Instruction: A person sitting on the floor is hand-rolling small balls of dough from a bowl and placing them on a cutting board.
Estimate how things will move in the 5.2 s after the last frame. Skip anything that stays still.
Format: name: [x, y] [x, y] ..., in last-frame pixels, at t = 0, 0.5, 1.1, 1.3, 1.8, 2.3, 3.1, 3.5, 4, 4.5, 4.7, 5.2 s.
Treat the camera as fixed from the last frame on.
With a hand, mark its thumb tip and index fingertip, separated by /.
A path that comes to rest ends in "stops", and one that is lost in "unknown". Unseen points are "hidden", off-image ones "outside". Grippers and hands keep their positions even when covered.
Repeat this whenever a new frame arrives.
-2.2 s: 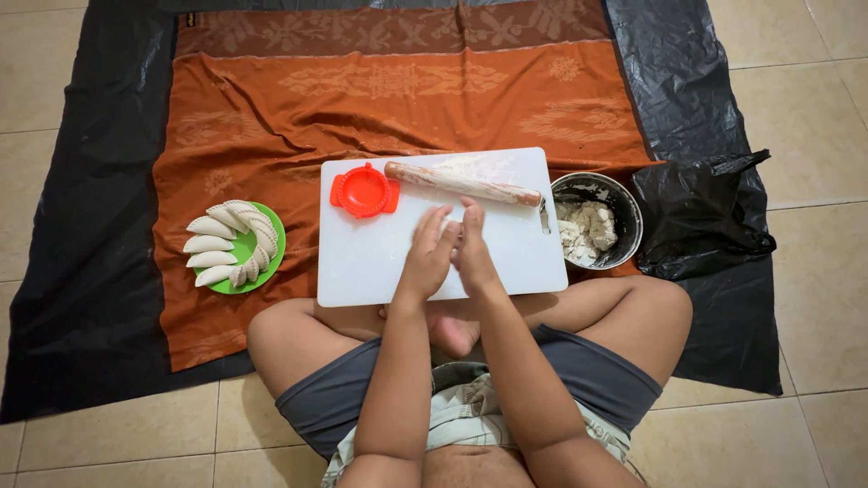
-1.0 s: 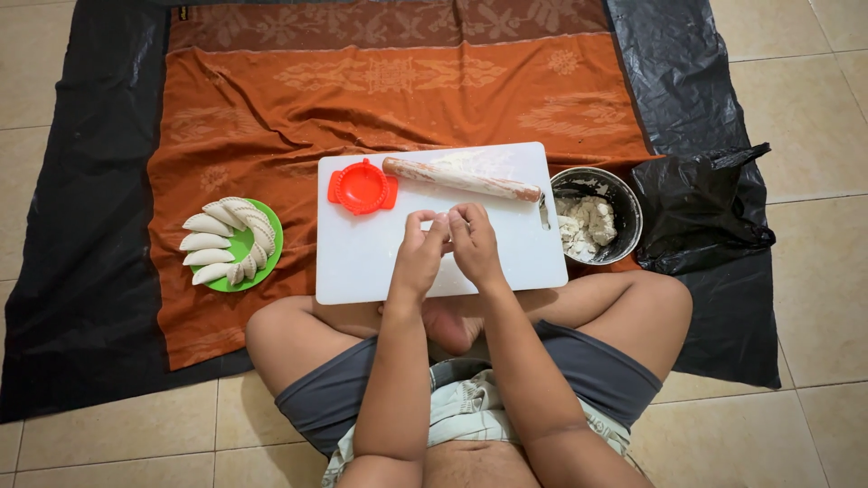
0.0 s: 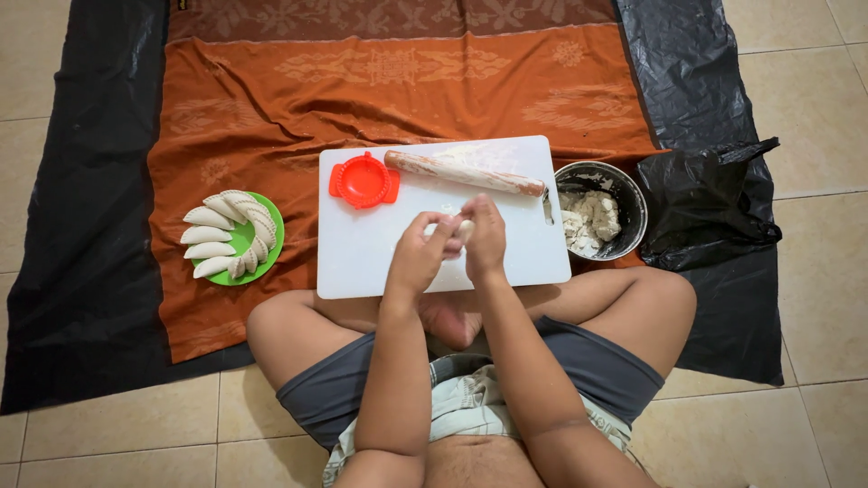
small white dough ball: [464, 230] [423, 223] [413, 238] [421, 231] [439, 216] [403, 244] [451, 236] [392, 224] [384, 252] [476, 229] [479, 234] [392, 239]
left hand: [453, 215]/[453, 219] [436, 214]/[425, 201] [397, 198]/[409, 203] [400, 195]/[408, 201] [448, 217]/[446, 196] [386, 205]/[398, 237] [421, 212]/[416, 210] [410, 210]/[393, 199] [365, 222]/[385, 254] [474, 225]/[451, 218] [451, 219]/[439, 210] [363, 214]/[383, 224]
right hand: [484, 197]/[462, 212] [450, 212]/[438, 186] [427, 238]/[403, 215] [448, 215]/[428, 228] [462, 202]/[436, 197] [408, 231]/[405, 226] [447, 220]/[451, 223] [450, 218]/[430, 187] [440, 221]/[429, 203] [495, 200]/[473, 203] [486, 198]/[479, 209] [435, 214]/[418, 203]

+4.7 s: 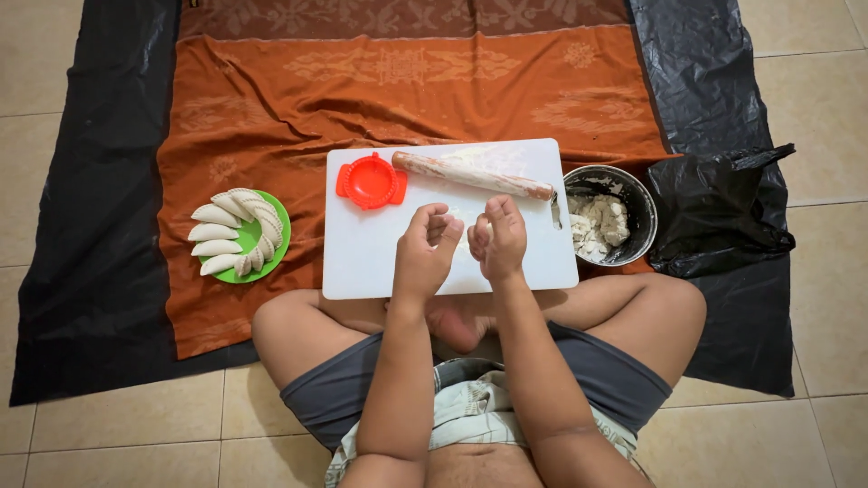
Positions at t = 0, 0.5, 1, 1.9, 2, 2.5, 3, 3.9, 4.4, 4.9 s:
small white dough ball: [488, 236] [401, 238] [404, 248] [490, 242] [473, 229] [414, 247] [465, 227] [438, 239] [424, 245] [500, 237]
left hand: [461, 220]/[448, 211] [372, 213]/[392, 223] [394, 210]/[407, 242] [461, 218]/[465, 224] [460, 216]/[463, 213] [405, 215]/[419, 255] [452, 216]/[447, 203] [446, 219]/[430, 203] [413, 216]/[423, 257] [447, 211]/[444, 204]
right hand: [497, 199]/[489, 210] [446, 215]/[428, 203] [455, 215]/[449, 200] [537, 221]/[487, 209] [523, 212]/[487, 189] [480, 225]/[446, 209] [479, 210]/[458, 211] [493, 214]/[455, 188] [433, 235]/[430, 211] [472, 218]/[485, 231]

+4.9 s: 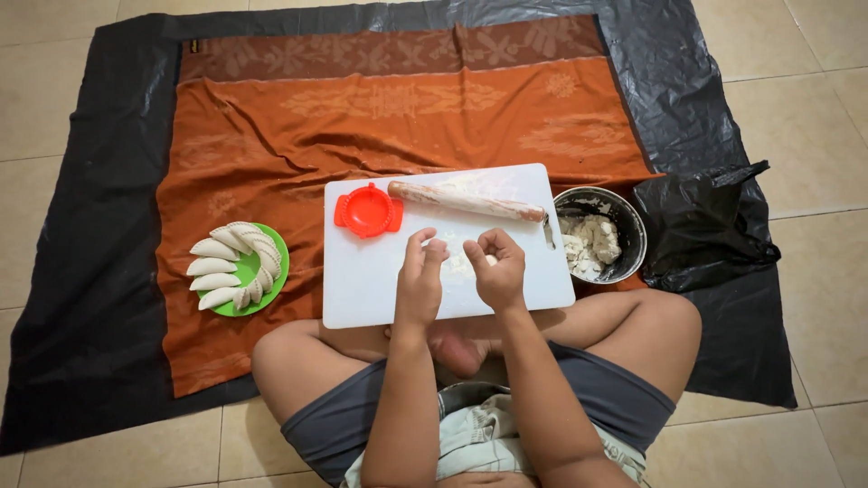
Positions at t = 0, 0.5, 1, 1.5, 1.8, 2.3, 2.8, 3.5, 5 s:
small white dough ball: [491, 259] [477, 255] [463, 251] [449, 248] [415, 263] hidden hidden [410, 268] [451, 264]
left hand: [438, 236]/[436, 230] [389, 238]/[403, 271] [403, 228]/[422, 227] [447, 239]/[443, 228] [402, 241]/[416, 252] [421, 232]/[428, 239] [430, 242]/[449, 231] [378, 242]/[416, 272] [435, 239]/[421, 236]
right hand: [464, 242]/[476, 254] [426, 263]/[423, 241] [454, 245]/[435, 251] [467, 231]/[454, 212] [454, 245]/[428, 238] [465, 254]/[431, 251] [487, 230]/[482, 232] [438, 262]/[422, 232] [463, 242]/[442, 255]

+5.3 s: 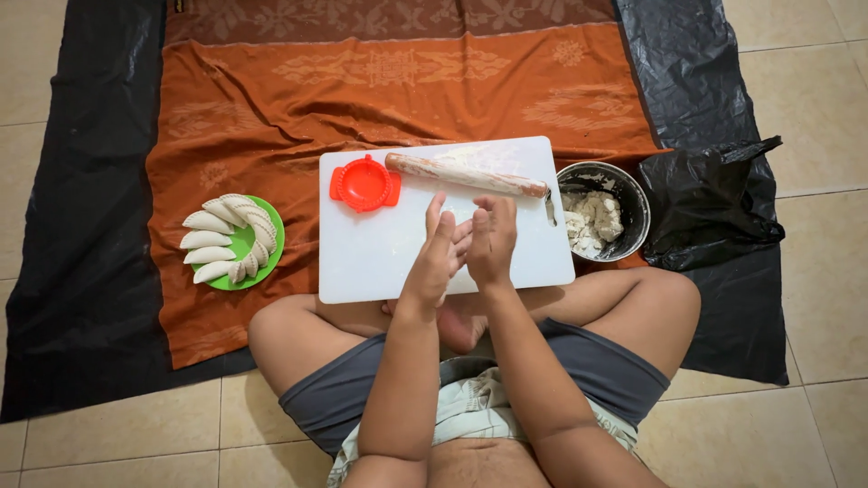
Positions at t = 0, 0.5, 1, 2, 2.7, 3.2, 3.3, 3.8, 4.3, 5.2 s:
small white dough ball: [454, 232] [459, 224] [418, 241] [402, 224] [451, 227] [484, 229] [470, 235] [410, 253] [454, 231] [405, 242]
left hand: [445, 207]/[442, 187] [468, 218]/[460, 205] [409, 210]/[423, 247] [412, 210]/[412, 206] [406, 208]/[425, 206] [429, 210]/[444, 205] [445, 213]/[448, 203] [399, 222]/[418, 257] [444, 216]/[444, 208] [384, 219]/[414, 232]
right hand: [482, 208]/[473, 202] [486, 201]/[470, 187] [451, 235]/[430, 208] [470, 214]/[433, 187] [448, 223]/[435, 230] [448, 221]/[482, 216] [475, 200]/[480, 199] [451, 226]/[434, 219] [468, 219]/[451, 229] [448, 224]/[438, 208]

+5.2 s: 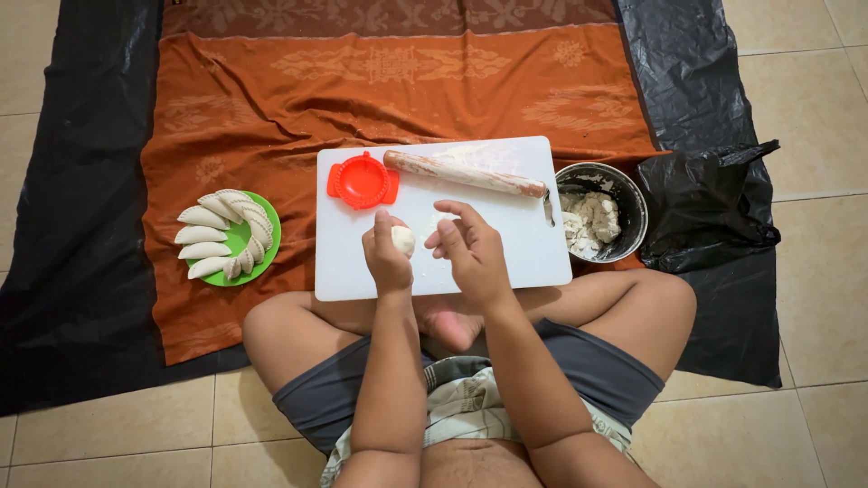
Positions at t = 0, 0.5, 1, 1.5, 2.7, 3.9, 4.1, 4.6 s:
small white dough ball: [401, 240] [461, 228] [419, 226] [405, 251] [395, 233] [409, 223] [388, 231] [424, 241]
left hand: [380, 216]/[410, 230] [449, 217]/[437, 205] [438, 219]/[425, 197] [373, 209]/[409, 240] [393, 207]/[403, 217] [423, 218]/[417, 205] [389, 207]/[397, 215] [404, 207]/[416, 213]
right hand: [444, 221]/[435, 205] [481, 201]/[457, 212] [470, 205]/[448, 192] [438, 217]/[427, 206] [445, 223]/[429, 213] [457, 213]/[439, 195] [436, 219]/[421, 207] [435, 225]/[422, 208]

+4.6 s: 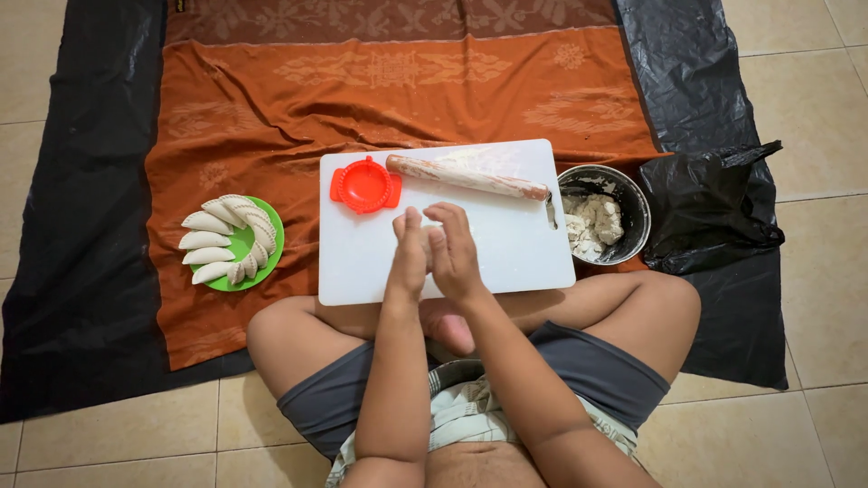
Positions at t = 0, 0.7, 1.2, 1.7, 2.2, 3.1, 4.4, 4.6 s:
small white dough ball: [426, 244] [443, 231] [389, 253] hidden hidden [410, 247] [403, 238] [409, 240]
left hand: [406, 210]/[418, 216] [428, 225]/[440, 205] [372, 221]/[400, 253] [438, 211]/[429, 215] [440, 222]/[443, 223] [385, 210]/[413, 234] [367, 215]/[403, 227] [383, 212]/[415, 229]
right hand: [436, 228]/[423, 211] [484, 211]/[467, 198] [463, 227]/[437, 224] [461, 221]/[436, 227] [480, 211]/[470, 221] [435, 244]/[412, 216] [455, 226]/[423, 211] [446, 239]/[424, 219]

